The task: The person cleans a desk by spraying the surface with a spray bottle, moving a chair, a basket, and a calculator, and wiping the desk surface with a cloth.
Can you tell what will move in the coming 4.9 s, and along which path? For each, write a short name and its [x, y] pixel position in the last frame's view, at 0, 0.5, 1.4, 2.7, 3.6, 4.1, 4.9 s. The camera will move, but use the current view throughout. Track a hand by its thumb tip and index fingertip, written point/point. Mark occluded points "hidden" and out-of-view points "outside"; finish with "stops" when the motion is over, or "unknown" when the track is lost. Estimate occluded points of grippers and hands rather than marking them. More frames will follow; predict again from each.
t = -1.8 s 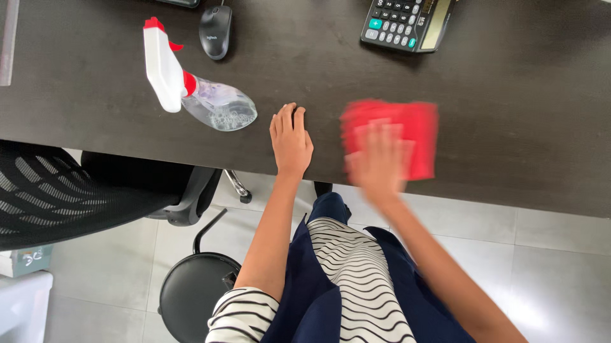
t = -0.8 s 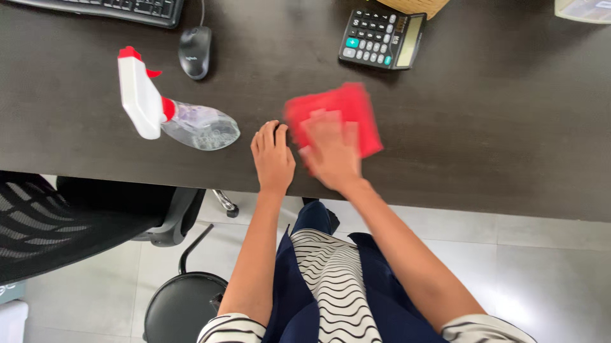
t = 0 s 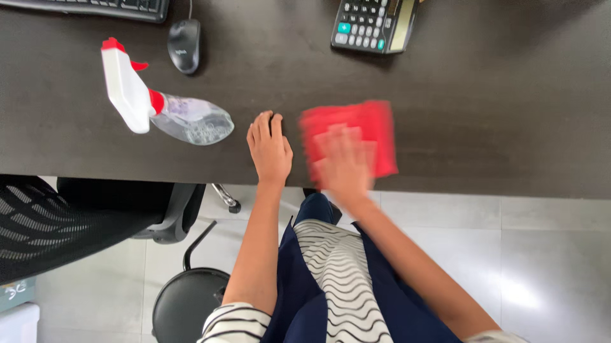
red cleaning cloth: [349, 142] [529, 154] [537, 161] [367, 135] stops
tan woven basket with notebook and plastic bag: hidden hidden hidden outside outside [509, 3] [537, 120]
left hand: [280, 136]/[278, 116] [280, 135]/[278, 116] [278, 131]/[279, 114] outside outside outside [476, 84]/[470, 74]
right hand: [320, 163]/[322, 134] [488, 148]/[504, 130] [503, 148]/[530, 136] outside outside [542, 88]/[529, 77] [545, 191]/[539, 182]

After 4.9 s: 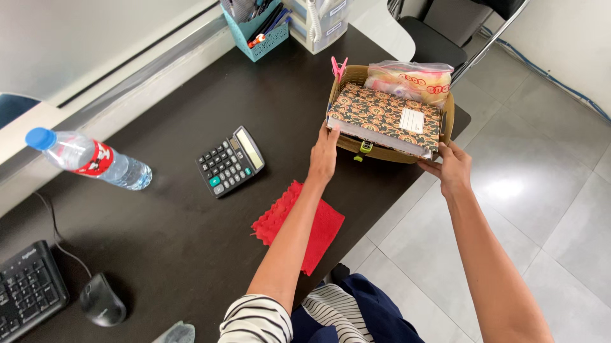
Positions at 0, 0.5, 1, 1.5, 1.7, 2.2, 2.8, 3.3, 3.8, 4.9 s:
red cleaning cloth: [299, 226] [299, 226] [299, 226] [299, 226] [299, 226] [299, 226] [306, 216] [291, 190] [251, 166] [293, 180]
tan woven basket with notebook and plastic bag: [391, 113] [392, 97] stops
black calculator: [231, 162] [231, 162] [241, 154] [306, 147] [323, 130] [408, 93] [404, 70] stops
left hand: [335, 127]/[328, 117] [278, 154]/[242, 137] [272, 158]/[254, 134] [332, 170]/[327, 141] [347, 166]/[344, 132] [362, 171]/[365, 140] [335, 199]/[323, 172] [222, 179]/[201, 169] [218, 178]/[205, 169] [246, 287]/[232, 289]
right hand: [443, 144]/[435, 138] [331, 247]/[332, 206] [313, 243]/[307, 200] [350, 158]/[343, 147] [357, 133]/[347, 132] [437, 102]/[424, 106] [343, 194]/[343, 164] [296, 227]/[279, 204] [260, 200]/[244, 180] [291, 198]/[281, 174]

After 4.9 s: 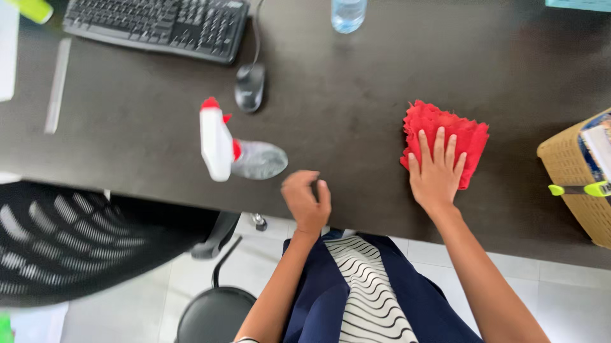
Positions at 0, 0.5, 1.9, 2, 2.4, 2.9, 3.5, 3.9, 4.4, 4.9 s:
red cleaning cloth: [443, 145] [443, 161] stops
clear spray bottle with white and red trigger: [239, 152] [246, 138] [371, 116] [372, 119] [371, 130] [369, 131] [361, 127] [344, 116] [266, 100] [263, 104]
left hand: [322, 182]/[315, 173] [241, 112]/[207, 87] [410, 89]/[414, 72] [413, 93]/[415, 80] [417, 110]/[416, 103] [413, 110]/[410, 101] [399, 102]/[395, 82] [378, 90]/[372, 76] [264, 79]/[248, 58] [281, 86]/[242, 72]
right hand: [411, 157]/[423, 132] [405, 177]/[410, 150] [408, 178]/[417, 153] [409, 178]/[416, 152] [411, 172]/[417, 146] [410, 172]/[417, 147] [411, 172]/[418, 146] [412, 172]/[419, 147] [414, 167]/[423, 143] [414, 167]/[425, 142]

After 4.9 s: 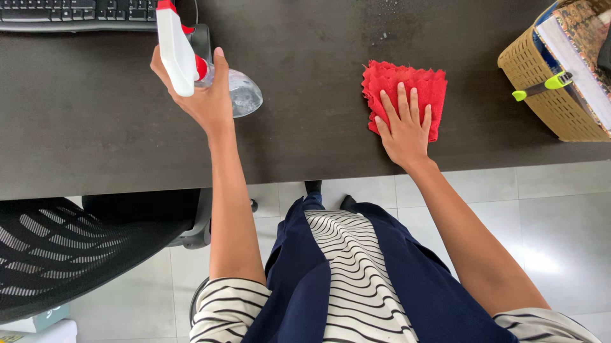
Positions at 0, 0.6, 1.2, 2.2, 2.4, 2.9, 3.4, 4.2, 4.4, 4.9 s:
red cleaning cloth: [405, 100] [405, 100] [401, 120] [371, 15] outside outside outside outside outside outside
left hand: [222, 52]/[175, 40] [255, 95]/[182, 110] [381, 143]/[372, 147] [298, 3]/outside outside outside [295, 25]/[284, 11] [307, 23]/[288, 3] [315, 22]/[296, 2] [321, 21]/[300, 2]
right hand: [377, 119]/[384, 92] [378, 119]/[385, 92] [377, 150]/[376, 120] [363, 82]/[355, 55] [434, 38]/[449, 11] [316, 35]/[313, 3] [441, 14]/outside [349, 6]/outside outside outside

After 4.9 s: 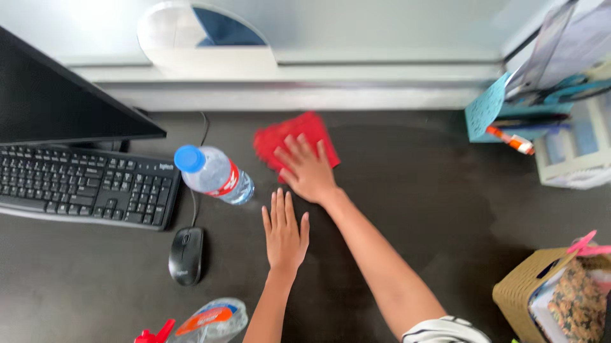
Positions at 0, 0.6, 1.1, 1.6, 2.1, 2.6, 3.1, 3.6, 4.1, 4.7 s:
red cleaning cloth: [296, 146] [442, 131] [297, 153] [447, 143] [296, 143] [441, 148] [307, 156] [494, 177] [352, 202] [335, 244]
left hand: [306, 213]/[286, 193] [302, 211]/[284, 191] [302, 214]/[283, 194] [301, 217]/[281, 196] [297, 218]/[284, 198] [298, 217]/[285, 197] [299, 214]/[287, 192] [295, 209]/[285, 190] [289, 216]/[282, 193] [276, 240]/[269, 220]
right hand: [283, 173]/[279, 149] [412, 133]/[429, 114] [291, 177]/[290, 152] [420, 141]/[436, 125] [284, 162]/[283, 139] [424, 142]/[433, 134] [299, 182]/[300, 154] [460, 177]/[477, 158] [342, 235]/[340, 204] [326, 272]/[328, 242]

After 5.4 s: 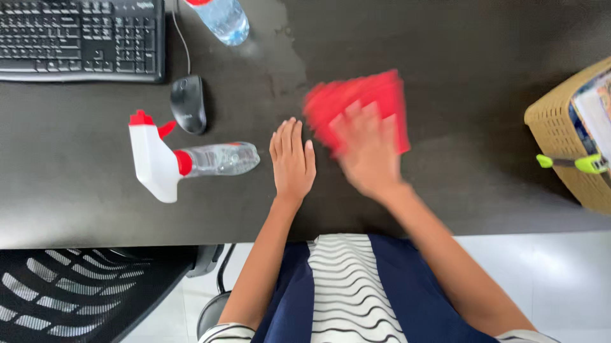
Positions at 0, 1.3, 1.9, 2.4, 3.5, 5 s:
red cleaning cloth: [358, 114] [454, 103] [472, 88] [451, 91] [439, 32] [483, 27]
left hand: [309, 144]/[298, 124] [305, 142]/[294, 122] [294, 153]/[285, 135] [294, 153]/[283, 134] [286, 101]/[275, 85] [288, 90]/[279, 74]
right hand: [344, 152]/[345, 118] [406, 121]/[442, 91] [417, 103]/[445, 71] [423, 124]/[438, 86] [389, 55]/[415, 25] [450, 35]/[471, 10]

